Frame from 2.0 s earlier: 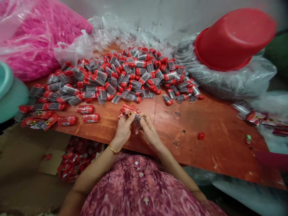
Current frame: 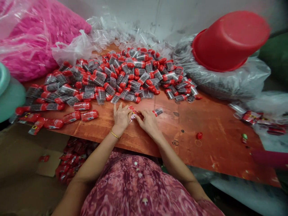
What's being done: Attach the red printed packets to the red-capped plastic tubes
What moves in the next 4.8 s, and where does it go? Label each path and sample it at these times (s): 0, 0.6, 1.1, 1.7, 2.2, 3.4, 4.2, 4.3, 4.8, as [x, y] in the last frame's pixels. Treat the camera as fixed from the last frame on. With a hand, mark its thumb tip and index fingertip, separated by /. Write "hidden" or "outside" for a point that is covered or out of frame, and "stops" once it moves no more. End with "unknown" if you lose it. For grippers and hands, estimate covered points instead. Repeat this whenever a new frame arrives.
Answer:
red-capped plastic tube: [157, 112] [157, 112] [157, 112] [157, 112] [157, 112] [157, 121] [147, 123] [146, 123] [141, 121]
left hand: [132, 112]/[132, 111] [129, 110]/[126, 103] [134, 108]/[130, 115] [136, 110]/[133, 107] [140, 113]/[139, 114] [137, 111]/[136, 116] [141, 115]/[140, 115] [142, 117]/[140, 117] [139, 114]/[137, 117]
right hand: [135, 116]/[138, 113] [138, 110]/[135, 112] [137, 109]/[135, 107] [142, 107]/[143, 108] [141, 113]/[139, 114] [158, 126]/[158, 119] [149, 127]/[149, 119] [147, 127]/[146, 118] [140, 126]/[141, 116]

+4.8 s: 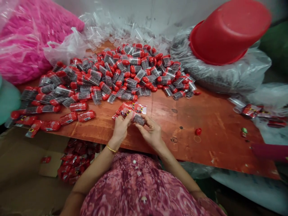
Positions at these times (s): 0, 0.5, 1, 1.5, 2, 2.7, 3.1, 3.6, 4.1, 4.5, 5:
red-capped plastic tube: [137, 119] [134, 116] [133, 117] [126, 113] [79, 122] [83, 125] stops
red printed packet: [127, 111] [125, 110] [126, 111] [124, 112] [78, 122] [82, 125] stops
red-capped plastic tube: hidden hidden hidden hidden [148, 79] [154, 97] [158, 110] [158, 110] [158, 109] [156, 115] [150, 122]
red printed packet: [141, 109] [141, 109] [141, 109] [141, 109] [141, 109] [141, 115] [140, 113] [139, 112] [132, 110] [131, 110] [129, 111]
left hand: [135, 112]/[134, 115] [130, 110]/[133, 117] [136, 113]/[134, 115] [133, 118]/[134, 119] [85, 123]/[76, 117] [139, 119]/[142, 115] [138, 117]/[141, 115] [143, 116]/[141, 116] [134, 110]/[131, 114] stops
right hand: [137, 124]/[137, 114] [134, 121]/[135, 112] [132, 122]/[133, 111] [128, 122]/[130, 122] [149, 83]/[145, 75] [145, 115]/[147, 108] [144, 113]/[143, 112] [147, 110]/[145, 116] [157, 113]/[157, 104] [156, 120]/[157, 113] [152, 127]/[151, 119]

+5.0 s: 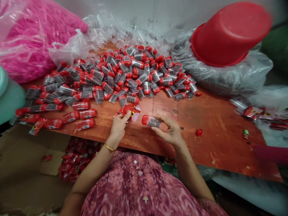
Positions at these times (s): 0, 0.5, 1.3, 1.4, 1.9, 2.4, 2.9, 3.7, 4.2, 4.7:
red-capped plastic tube: [151, 122] [147, 126] [143, 123] [143, 122] [141, 118] [142, 118] [141, 119] [144, 117] [147, 117] [141, 119]
red printed packet: [130, 110] [131, 111] [133, 110] [132, 110] [130, 109] [132, 107] [135, 109] [143, 107] [144, 109] [136, 112]
left hand: [134, 110]/[131, 114] [134, 110]/[134, 115] [140, 116]/[136, 114] [140, 116]/[136, 114] [138, 114]/[136, 113] [140, 113]/[137, 112] [144, 115]/[142, 114] [148, 118]/[148, 118] [147, 119]/[143, 125] [143, 113]/[142, 115]
right hand: [152, 127]/[152, 118] [149, 131]/[148, 121] [143, 127]/[143, 119] [142, 126]/[142, 117] [140, 123]/[141, 115] [140, 123]/[143, 115] [137, 124]/[139, 116] [140, 123]/[138, 122] [142, 122]/[142, 120] [140, 125]/[138, 122]

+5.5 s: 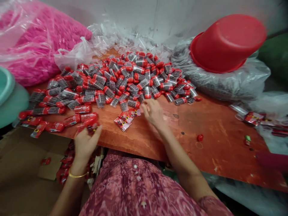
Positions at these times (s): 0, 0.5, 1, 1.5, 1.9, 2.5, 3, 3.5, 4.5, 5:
red-capped plastic tube: [90, 123] [70, 137] hidden hidden hidden hidden hidden hidden hidden hidden
red printed packet: [91, 124] [71, 137] hidden hidden hidden hidden hidden hidden hidden hidden
red-capped plastic tube: hidden [150, 109] [152, 110] [152, 110] [152, 110] [152, 110] [150, 112] [148, 132] [142, 126] [135, 123]
red printed packet: [135, 112] [135, 112] [134, 113] [136, 110] [134, 115] [133, 116] [132, 113] [135, 115] [132, 115] [126, 114]
left hand: [103, 127]/[101, 126] [117, 123]/[117, 114] [128, 125]/[130, 119] [128, 123]/[125, 114] [135, 116]/[135, 118] [135, 118]/[132, 121] [131, 111]/[131, 114] [136, 112]/[134, 114] [140, 119]/[135, 117] [133, 117]/[133, 118]
right hand: [143, 105]/[141, 103] [155, 112]/[148, 104] [135, 112]/[137, 113] [139, 112]/[139, 115] [137, 119]/[136, 116] [136, 119]/[132, 122] [154, 112]/[151, 109] [153, 134]/[148, 133] [144, 125]/[141, 127] [138, 124]/[135, 126]

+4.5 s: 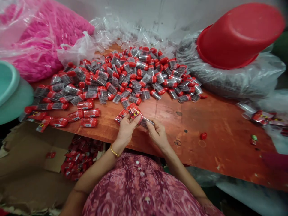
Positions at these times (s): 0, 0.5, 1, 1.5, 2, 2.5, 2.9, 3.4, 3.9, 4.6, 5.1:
red-capped plastic tube: [144, 122] [137, 119] [131, 121] [113, 128] [68, 127] hidden hidden hidden hidden hidden hidden
red printed packet: [134, 111] [129, 109] [122, 114] [103, 121] [73, 129] hidden hidden hidden hidden hidden hidden
red-capped plastic tube: hidden hidden hidden hidden hidden [131, 104] [140, 108] [143, 104] stops
red printed packet: hidden hidden hidden hidden hidden hidden [124, 117] [127, 117] [124, 112] [123, 109] [123, 108]
left hand: [143, 115]/[138, 113] [135, 113]/[136, 114] [133, 114]/[136, 115] [118, 119]/[123, 118] [88, 130]/[91, 128] [102, 122]/[96, 110] [112, 120]/[110, 112] [128, 112]/[125, 108] [124, 114]/[120, 106] [121, 115]/[115, 108] [118, 113]/[111, 107]
right hand: [147, 122]/[143, 123] [141, 120]/[137, 122] [136, 123]/[132, 122] [123, 131]/[123, 127] [115, 114]/[119, 115] [133, 107]/[135, 100] [139, 115]/[139, 107] [140, 119]/[138, 116] [127, 111]/[128, 111] [127, 112]/[126, 111] [130, 110]/[128, 110]

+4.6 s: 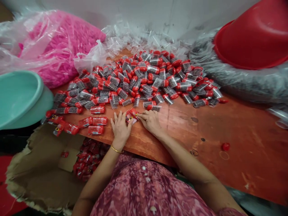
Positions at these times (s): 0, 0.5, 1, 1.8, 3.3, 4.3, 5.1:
red-capped plastic tube: [154, 108] [154, 108] [154, 108] [153, 110] [152, 127] [143, 120] [120, 124]
red printed packet: [133, 113] [134, 113] [136, 111] [135, 114] [138, 118] [132, 114] [117, 123]
left hand: [132, 120]/[125, 112] [128, 118]/[122, 111] [136, 113]/[137, 119] [136, 113]/[134, 117] [143, 118]/[142, 119] [142, 115]/[138, 115] [128, 127]/[129, 126]
right hand: [137, 117]/[136, 116] [140, 115]/[138, 115] [140, 118]/[139, 111] [148, 115]/[148, 109] [153, 131]/[151, 122] [145, 125]/[144, 119] [138, 119]/[141, 123]

